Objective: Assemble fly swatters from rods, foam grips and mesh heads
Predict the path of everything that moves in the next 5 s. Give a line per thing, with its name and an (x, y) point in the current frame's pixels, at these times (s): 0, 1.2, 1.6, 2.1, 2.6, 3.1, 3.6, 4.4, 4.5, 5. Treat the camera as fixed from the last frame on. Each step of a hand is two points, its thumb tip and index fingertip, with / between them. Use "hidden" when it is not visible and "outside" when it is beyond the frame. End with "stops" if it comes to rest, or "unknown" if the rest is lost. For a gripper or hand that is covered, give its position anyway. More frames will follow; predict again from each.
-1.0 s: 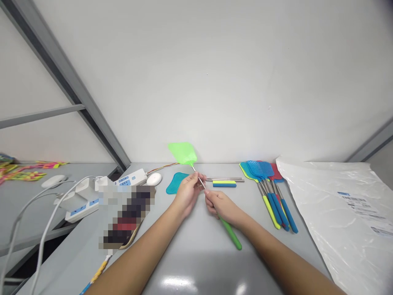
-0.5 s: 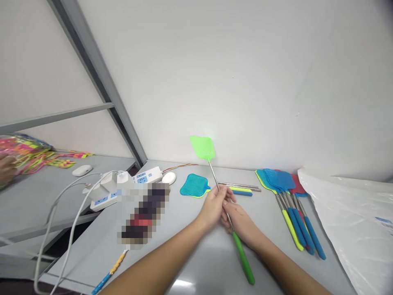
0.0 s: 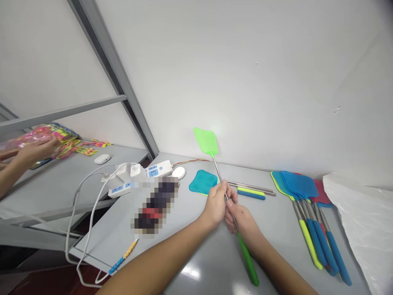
green fly swatter: (226, 197) (232, 198) (221, 195) (230, 193) (212, 191) (206, 182) (200, 171) (191, 165) (187, 153) (181, 120)
left hand: (226, 180)/(230, 197) (233, 188)/(238, 205) (216, 173)/(223, 188) (230, 187)/(235, 201) (206, 171)/(214, 184) (206, 178)/(215, 193) (207, 181)/(217, 192) (196, 172)/(209, 185) (205, 178)/(218, 189) (237, 197)/(245, 207)
right hand: (228, 202)/(232, 224) (234, 206)/(240, 228) (226, 209)/(235, 229) (232, 205)/(239, 225) (222, 217)/(232, 236) (221, 216)/(229, 237) (227, 221)/(241, 236) (230, 224)/(246, 242) (234, 221)/(246, 241) (242, 212)/(249, 229)

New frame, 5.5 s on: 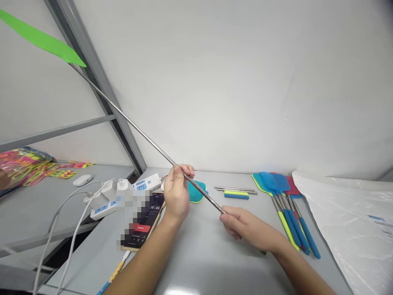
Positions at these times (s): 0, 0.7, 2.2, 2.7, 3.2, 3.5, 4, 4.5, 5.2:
green fly swatter: (144, 136) (151, 163) (187, 167) (181, 166) (176, 180) (170, 182) (184, 160) (186, 164) (202, 177)
left hand: (180, 168)/(191, 175) (205, 177)/(214, 178) (212, 177)/(222, 180) (228, 189)/(230, 189) (256, 218)/(257, 218) (262, 231)/(264, 227) (223, 186)/(229, 192) (229, 191)/(235, 197) (216, 181)/(222, 186)
right hand: (221, 215)/(234, 229) (290, 204)/(284, 199) (317, 235)/(313, 225) (313, 238)/(310, 230) (290, 243)/(284, 232) (276, 242)/(273, 233) (281, 237)/(282, 237) (282, 240)/(286, 244) (287, 241)/(293, 245)

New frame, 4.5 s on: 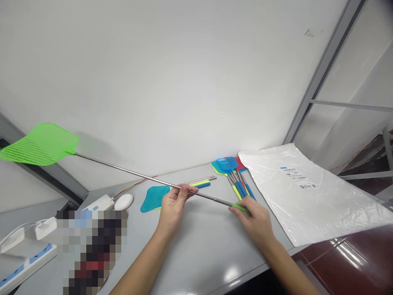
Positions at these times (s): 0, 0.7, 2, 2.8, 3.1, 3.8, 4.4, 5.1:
green fly swatter: (135, 174) (158, 181) (167, 184) (179, 191) (179, 191) (184, 192) (203, 198) (207, 199)
left hand: (186, 186)/(193, 189) (172, 181)/(180, 183) (188, 189)/(201, 190) (200, 193)/(206, 196) (201, 194)/(207, 197) (148, 181)/(162, 176) (190, 192)/(198, 192) (156, 188)/(168, 186)

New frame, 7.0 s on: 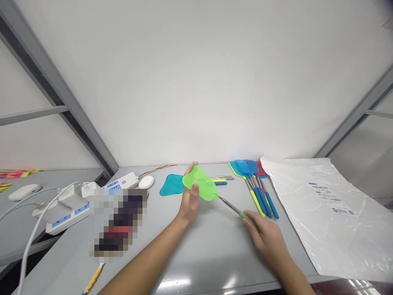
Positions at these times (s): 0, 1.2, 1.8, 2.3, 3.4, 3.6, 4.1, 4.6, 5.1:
green fly swatter: (221, 198) (230, 196) (267, 180) (258, 179) (260, 182) stops
metal rod: (217, 176) (217, 176) (217, 176) (217, 176) (199, 170) (198, 169) (201, 161) (210, 193) (214, 193)
blue mesh swatter head: (173, 185) (173, 185) (173, 185) (173, 185) (177, 185) (177, 185) (177, 183) (179, 181) (173, 195)
left hand: (195, 182)/(195, 166) (206, 179)/(199, 163) (207, 189)/(208, 178) (205, 192)/(206, 180) (185, 198)/(180, 174) (188, 199)/(182, 174) (187, 187)/(186, 173) (187, 183)/(186, 173) (186, 185)/(185, 177)
right hand: (246, 221)/(243, 215) (252, 217)/(249, 210) (275, 193)/(274, 191) (265, 188)/(264, 187) (219, 176)/(219, 178) (217, 175)/(219, 178) (229, 178)/(230, 179) (227, 209)/(228, 212) (228, 209)/(228, 213)

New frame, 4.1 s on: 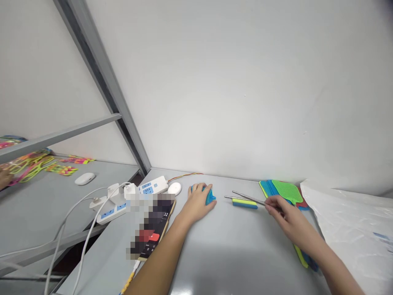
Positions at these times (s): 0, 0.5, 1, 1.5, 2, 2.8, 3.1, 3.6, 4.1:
metal rod: (250, 198) (251, 232) (254, 234) (245, 236) (246, 229) (236, 218) (237, 226) (239, 222) (236, 221)
blue foam grip: (245, 206) (245, 206) (245, 206) (245, 206) (245, 206) (244, 203) (248, 210) (248, 217) (259, 220)
blue mesh swatter head: (205, 195) (206, 193) (202, 208) (199, 210) (200, 206) (202, 201) stops
left hand: (215, 202)/(214, 186) (214, 197)/(214, 186) (215, 202)/(214, 191) (211, 216)/(207, 196) (243, 228)/(239, 210) (236, 221)/(229, 222) (238, 226)/(227, 228) (240, 223)/(227, 226) (239, 222)/(227, 224)
right hand: (267, 207)/(266, 206) (261, 243)/(260, 243) (261, 243)/(260, 245) (255, 243)/(254, 244) (255, 240)/(253, 237) (245, 226)/(245, 205) (247, 226)/(248, 208) (252, 222)/(251, 217) (263, 224)/(257, 220)

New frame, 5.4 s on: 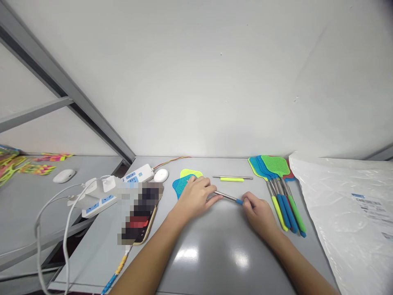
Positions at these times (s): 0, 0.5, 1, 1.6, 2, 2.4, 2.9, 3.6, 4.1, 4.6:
metal rod: (223, 195) (224, 196) (228, 204) (225, 195) (223, 192) (222, 187) (224, 190) (224, 194) stops
blue foam grip: (246, 205) (247, 205) (243, 207) (247, 204) (247, 199) (245, 189) (245, 193) (244, 200) stops
left hand: (222, 196)/(214, 194) (222, 198)/(217, 196) (233, 208)/(228, 203) (219, 195)/(216, 194) (217, 191)/(213, 194) (210, 186)/(210, 190) (216, 188)/(211, 194) (218, 192)/(217, 198) (223, 194)/(219, 200) (225, 196)/(221, 199)
right hand: (246, 200)/(243, 205) (247, 201)/(243, 205) (243, 202)/(239, 204) (246, 199)/(243, 202) (253, 192)/(248, 193) (257, 190)/(254, 191) (258, 192)/(264, 206) (249, 198)/(258, 212) (247, 198)/(254, 211) (248, 198)/(253, 209)

